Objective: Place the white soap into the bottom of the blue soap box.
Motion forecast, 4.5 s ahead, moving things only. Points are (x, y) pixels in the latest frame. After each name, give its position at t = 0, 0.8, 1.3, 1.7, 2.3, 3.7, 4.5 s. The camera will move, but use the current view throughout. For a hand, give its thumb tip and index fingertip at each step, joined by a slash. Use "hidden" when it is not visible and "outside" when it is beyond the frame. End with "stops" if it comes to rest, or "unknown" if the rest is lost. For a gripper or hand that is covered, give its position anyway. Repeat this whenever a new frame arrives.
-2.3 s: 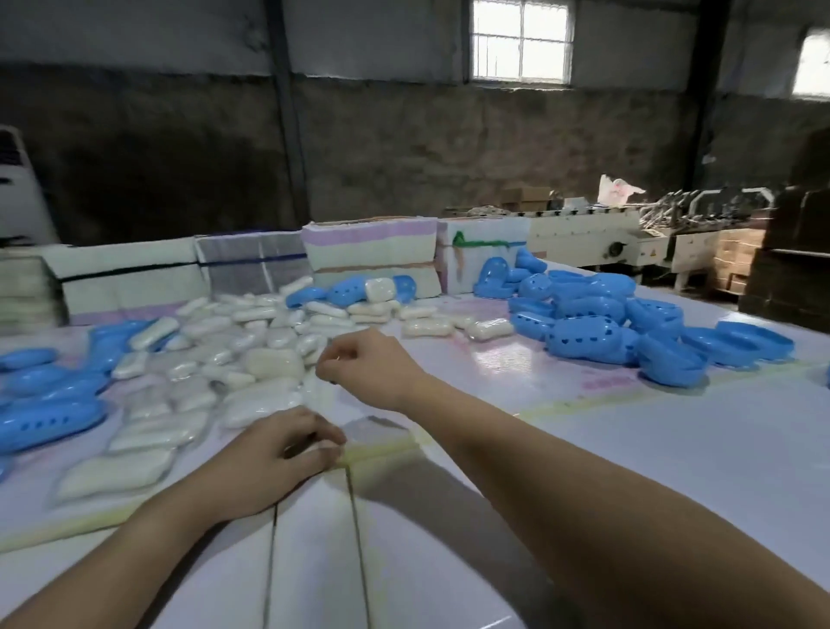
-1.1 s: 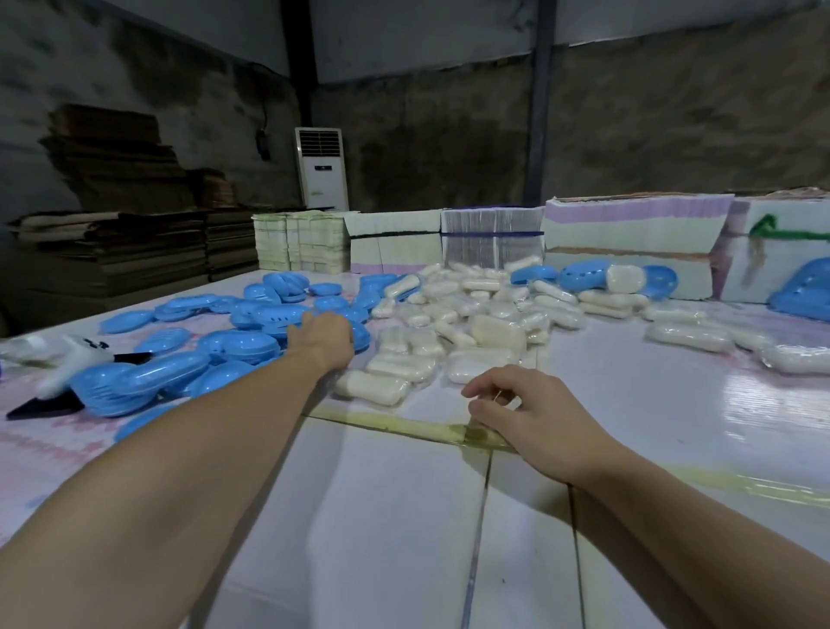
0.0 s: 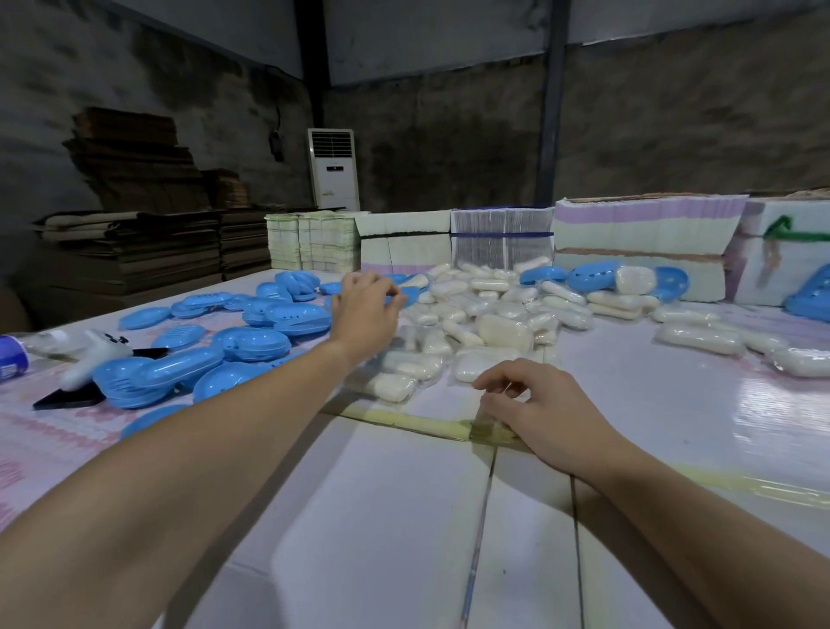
blue slotted soap box bottom: (403, 297) (520, 411) (528, 416) (541, 414) (548, 427) (547, 427) (559, 430)
white wrapped soap bar: (484, 362) (484, 362) (495, 376) (479, 358) (536, 403) (542, 410) (552, 411)
left hand: (402, 292)/(399, 301) (471, 358)/(487, 352) (501, 382)/(484, 364) (495, 365)/(470, 363) (536, 413)/(537, 372) (504, 411)/(509, 384) (514, 405)/(525, 393)
right hand: (484, 395)/(471, 388) (557, 407)/(530, 395) (567, 408)/(533, 398) (580, 391)/(548, 379) (584, 374)/(559, 372) (586, 418)/(586, 398) (592, 420)/(601, 408)

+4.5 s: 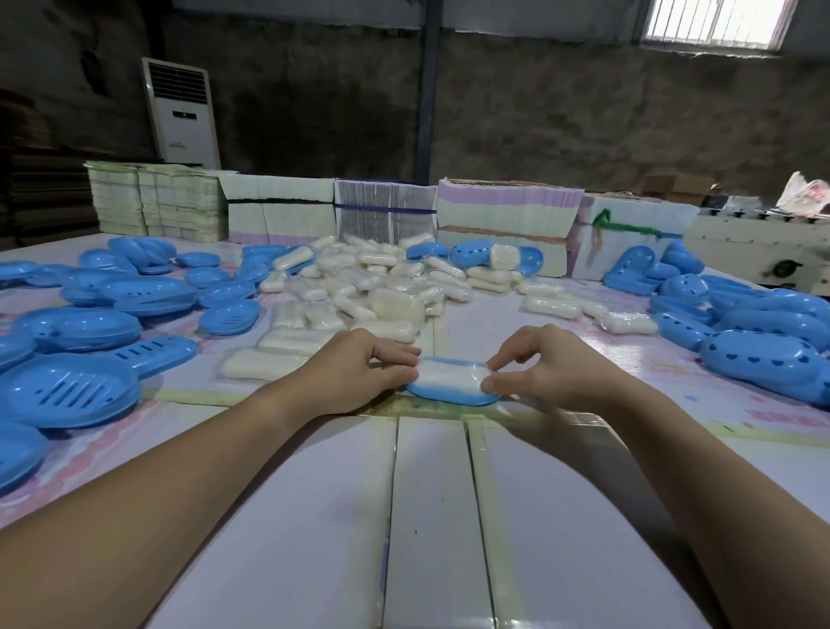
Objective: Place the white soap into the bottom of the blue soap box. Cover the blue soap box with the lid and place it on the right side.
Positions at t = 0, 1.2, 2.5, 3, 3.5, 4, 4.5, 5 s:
blue slotted soap box bottom: (453, 393) (472, 395) (475, 395) (473, 398) (467, 396) (470, 377) (468, 358) (474, 370)
white wrapped soap bar: (451, 376) (470, 380) (471, 382) hidden hidden hidden hidden hidden
blue soap box lid with heart holes: (763, 361) (763, 361) (514, 347) (490, 368) (481, 370) (481, 356) (475, 375) (482, 341)
left hand: (411, 374)/(421, 363) (448, 398)/(454, 343) (447, 400)/(442, 354) (445, 396)/(449, 349) (463, 407)/(469, 343) (460, 376)/(455, 353) (445, 380)/(453, 358) (442, 358)/(454, 359)
right hand: (480, 381)/(487, 369) (595, 336)/(602, 313) (499, 375)/(489, 330) (487, 389)/(465, 354) (475, 388)/(457, 353) (476, 390)/(463, 337) (471, 388)/(461, 335) (475, 371)/(470, 336)

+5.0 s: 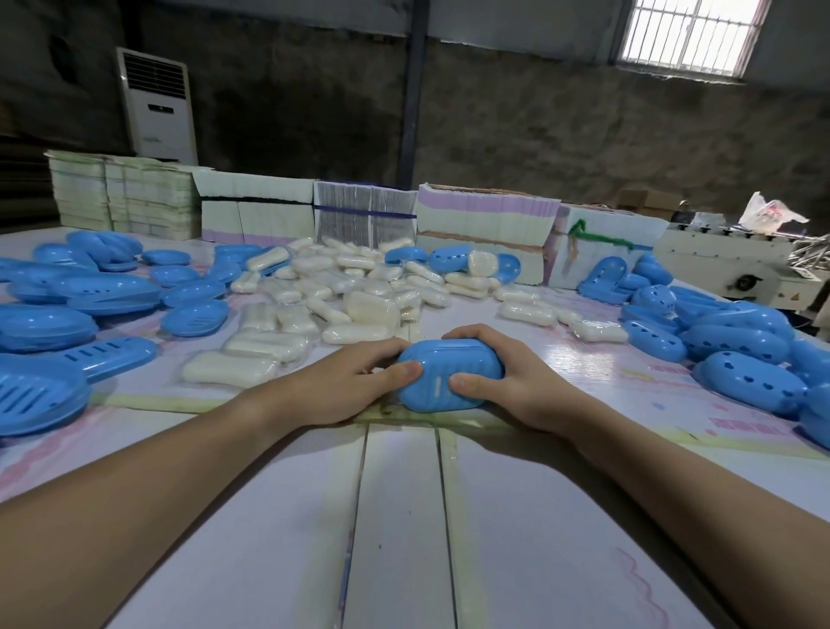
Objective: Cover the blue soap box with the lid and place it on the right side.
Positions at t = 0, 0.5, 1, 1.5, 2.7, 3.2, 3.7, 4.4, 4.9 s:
blue soap box lid with heart holes: (451, 348) (432, 369) (441, 381) (440, 388) (447, 384) (447, 390) (447, 370) (451, 379) (567, 333)
left hand: (415, 363)/(428, 365) (429, 381)/(452, 331) (432, 409)/(442, 332) (422, 420)/(435, 345) (429, 394)/(440, 351) (423, 417)/(436, 355) (421, 383)/(431, 363) (429, 395)/(432, 353) (400, 379)/(409, 362)
right hand: (448, 377)/(445, 341) (442, 397)/(443, 321) (429, 410)/(437, 354) (432, 411)/(420, 356) (450, 394)/(443, 357) (451, 423)/(442, 359) (444, 408)/(439, 357) (451, 393)/(439, 342) (557, 352)/(553, 304)

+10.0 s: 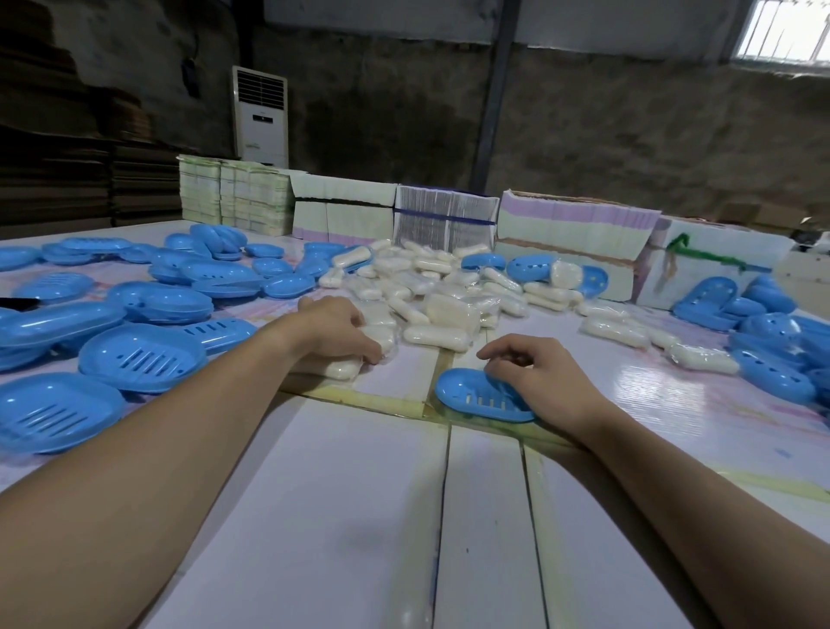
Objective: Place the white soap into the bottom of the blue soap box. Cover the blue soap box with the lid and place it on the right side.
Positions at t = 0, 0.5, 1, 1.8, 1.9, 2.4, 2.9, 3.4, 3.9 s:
blue slotted soap box bottom: (485, 394) (490, 398) (490, 398) (491, 412) (491, 411) (496, 410) (523, 420) (523, 417) (532, 418)
white wrapped soap bar: (367, 338) (473, 308) (493, 359) (486, 391) (484, 391) (490, 392) (528, 400) (534, 402) (548, 405)
left hand: (379, 356)/(363, 330) (494, 319)/(481, 286) (511, 370)/(499, 350) (467, 414)/(479, 364) (469, 412)/(478, 367) (474, 417)/(480, 373) (506, 423)/(516, 381) (501, 422)/(519, 389) (505, 426)/(527, 378)
right hand: (490, 363)/(477, 358) (513, 343)/(501, 332) (517, 330)/(497, 334) (516, 409)/(515, 387) (511, 405)/(516, 392) (517, 398)/(518, 394) (555, 370)/(554, 373) (786, 416)/(802, 392) (802, 416)/(818, 397)

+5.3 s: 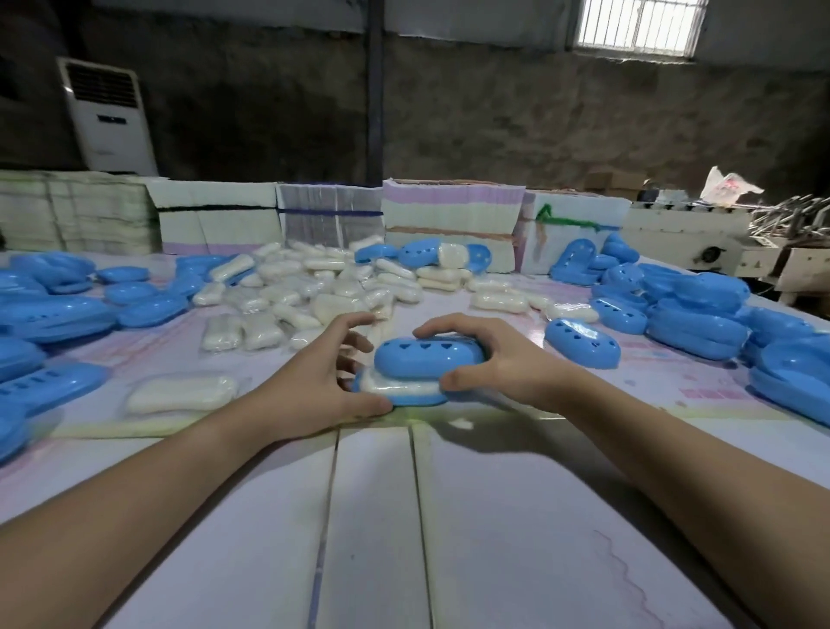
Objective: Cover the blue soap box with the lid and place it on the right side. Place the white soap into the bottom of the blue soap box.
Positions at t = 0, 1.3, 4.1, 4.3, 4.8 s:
blue slotted soap box bottom: (401, 396) (402, 351) hidden hidden hidden
blue soap box lid with heart holes: (429, 357) (405, 373) outside hidden hidden
left hand: (394, 407)/(385, 317) (386, 392)/(390, 348) unknown
right hand: (435, 382)/(416, 336) (411, 377)/(400, 336) unknown

